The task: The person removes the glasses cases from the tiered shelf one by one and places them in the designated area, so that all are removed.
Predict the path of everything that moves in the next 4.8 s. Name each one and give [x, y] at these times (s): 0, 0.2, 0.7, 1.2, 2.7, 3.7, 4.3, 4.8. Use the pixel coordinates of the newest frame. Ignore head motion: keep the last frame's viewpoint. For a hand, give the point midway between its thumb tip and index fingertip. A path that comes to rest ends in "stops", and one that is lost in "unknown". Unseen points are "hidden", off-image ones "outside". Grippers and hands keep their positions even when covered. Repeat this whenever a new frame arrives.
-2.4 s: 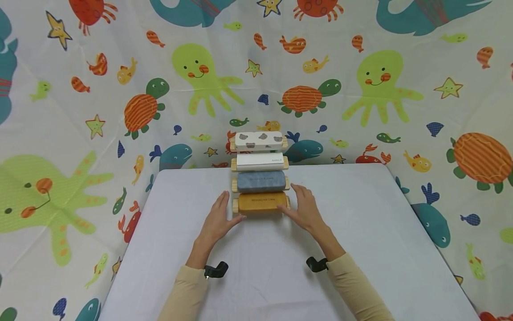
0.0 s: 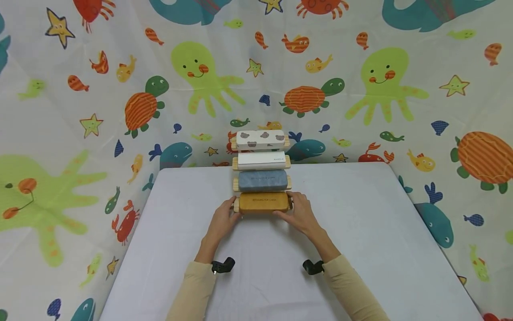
mustard yellow glasses case: [264, 202] [264, 202] [263, 202] [263, 203] [263, 203] [265, 204] [267, 204] [274, 199]

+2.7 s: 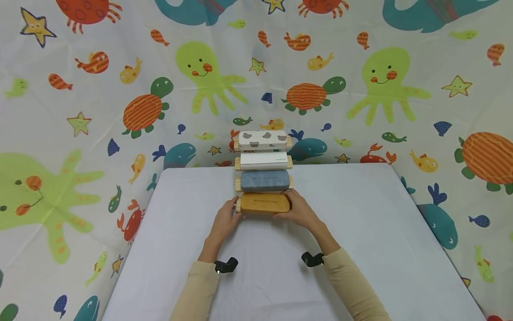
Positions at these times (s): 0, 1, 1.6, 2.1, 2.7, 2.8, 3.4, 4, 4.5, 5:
mustard yellow glasses case: [265, 203] [267, 204] [269, 204] [276, 199] [294, 186] [297, 185] [313, 177] [323, 174] [323, 177] [321, 179]
right hand: [272, 205] [275, 205] [277, 205] [285, 201] [303, 189] [306, 188] [321, 181] [331, 178] [331, 180] [329, 182]

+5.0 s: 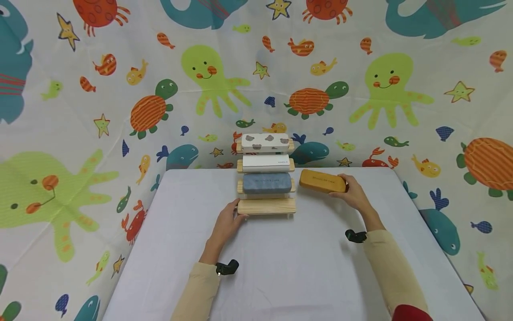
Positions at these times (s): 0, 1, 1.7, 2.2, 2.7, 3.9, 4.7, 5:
right hand: [331, 185] [333, 189] [333, 186] [334, 182] [334, 181] [336, 175] [330, 169] [328, 168]

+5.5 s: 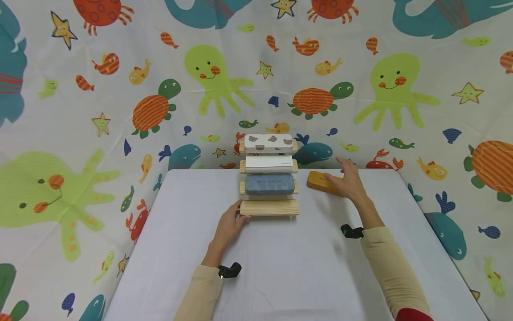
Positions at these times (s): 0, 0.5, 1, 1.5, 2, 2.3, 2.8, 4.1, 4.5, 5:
right hand: [328, 166] [322, 163] [318, 161] [313, 163] [306, 169] [301, 172] [295, 177] [290, 180] stops

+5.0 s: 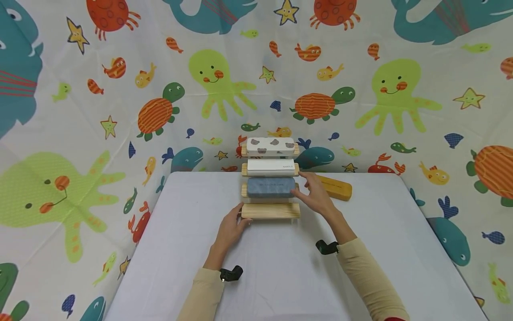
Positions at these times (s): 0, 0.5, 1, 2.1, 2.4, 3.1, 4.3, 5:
blue-gray glasses case: [271, 187] [271, 187] [271, 187] [270, 188] [270, 188] [273, 190] [282, 188] [294, 186]
right hand: [291, 182] [288, 185] [285, 188] [280, 189] [279, 189] [281, 191] [292, 189] [304, 188]

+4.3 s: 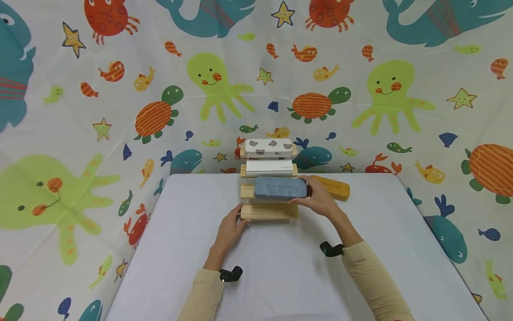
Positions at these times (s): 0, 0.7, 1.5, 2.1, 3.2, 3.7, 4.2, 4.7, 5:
blue-gray glasses case: [281, 188] [292, 186] [306, 186] [311, 188] [324, 189] [325, 193] [325, 197] stops
right hand: [290, 189] [302, 188] [316, 189] [321, 191] [334, 193] [336, 197] [336, 201] stops

